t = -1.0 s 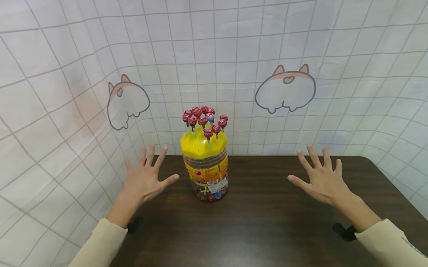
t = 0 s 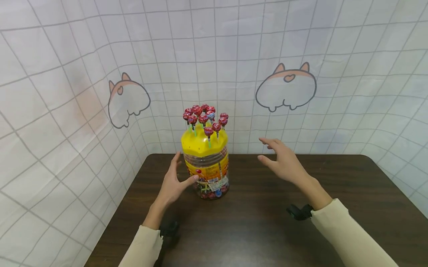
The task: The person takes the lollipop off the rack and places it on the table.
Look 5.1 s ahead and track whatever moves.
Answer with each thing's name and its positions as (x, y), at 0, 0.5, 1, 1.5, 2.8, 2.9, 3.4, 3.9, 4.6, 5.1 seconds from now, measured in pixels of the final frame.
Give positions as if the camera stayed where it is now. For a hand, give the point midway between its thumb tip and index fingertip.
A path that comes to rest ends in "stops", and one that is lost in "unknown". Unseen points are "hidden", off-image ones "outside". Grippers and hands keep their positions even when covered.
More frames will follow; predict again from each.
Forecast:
red lollipop with yellow stick: (224, 116) (224, 116) (224, 116) (224, 117) (230, 113) (232, 114) (246, 131) (253, 152) (255, 165) (249, 167)
left hand: (189, 162) (194, 159) (197, 160) stops
right hand: (257, 147) (240, 128) (228, 121) (224, 119) (227, 113) (229, 114) (243, 129) (250, 150) (252, 164) (247, 166)

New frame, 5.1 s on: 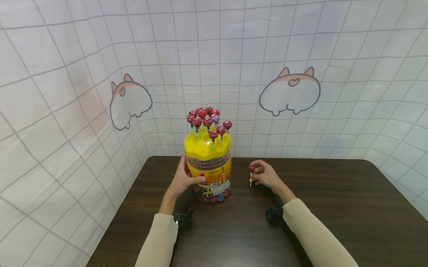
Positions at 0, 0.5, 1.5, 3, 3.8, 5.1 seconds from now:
red lollipop with yellow stick: (227, 126) (227, 126) (227, 126) (227, 126) (228, 127) (242, 129)
right hand: (249, 169) (248, 169) (247, 169) (250, 162) (229, 128) (239, 130)

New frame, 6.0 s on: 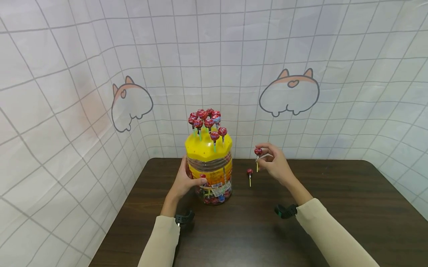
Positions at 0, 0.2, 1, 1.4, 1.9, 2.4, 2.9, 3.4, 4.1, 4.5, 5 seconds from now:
red lollipop with yellow stick: (258, 154) (259, 157) (258, 170) (257, 170) (257, 170) (258, 171) stops
right hand: (254, 153) (256, 157) (254, 169) (254, 170) (254, 170) (255, 170) (255, 171) (254, 171) (243, 140) (226, 135) (222, 134)

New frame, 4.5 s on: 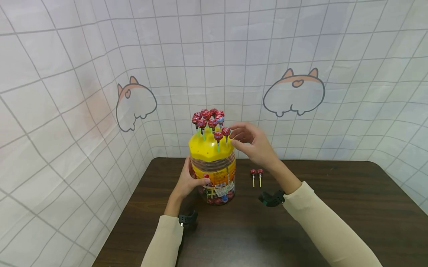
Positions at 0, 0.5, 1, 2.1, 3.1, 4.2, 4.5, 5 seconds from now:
red lollipop with yellow stick: (226, 133) (226, 133) (230, 125) (253, 137) (269, 162) (268, 171) stops
right hand: (230, 135) (225, 134) (228, 128) (249, 138) (265, 161) (264, 170) stops

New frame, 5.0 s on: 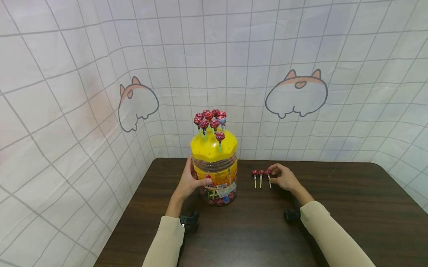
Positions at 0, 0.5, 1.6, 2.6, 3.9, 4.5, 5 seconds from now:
red lollipop with green stick: (220, 138) (220, 138) (220, 138) (220, 138) (243, 136) (259, 147) (266, 153)
right hand: (266, 173) (265, 173) (232, 139) (219, 140) (241, 137) (256, 148) (263, 153)

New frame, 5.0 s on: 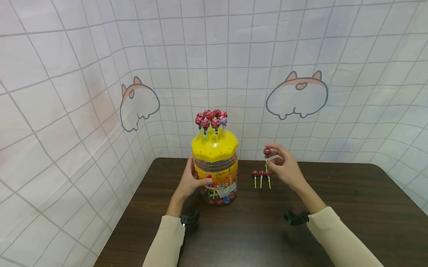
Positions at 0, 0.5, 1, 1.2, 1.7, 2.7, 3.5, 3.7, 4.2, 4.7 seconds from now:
red lollipop with green stick: (267, 154) (274, 159) (277, 165) (276, 167) (276, 171) (275, 175) (276, 176) (276, 176) (276, 176) hidden
right hand: (263, 154) (269, 159) (272, 165) (272, 168) (272, 171) (272, 174) (269, 160) (257, 147) (232, 126) (224, 123)

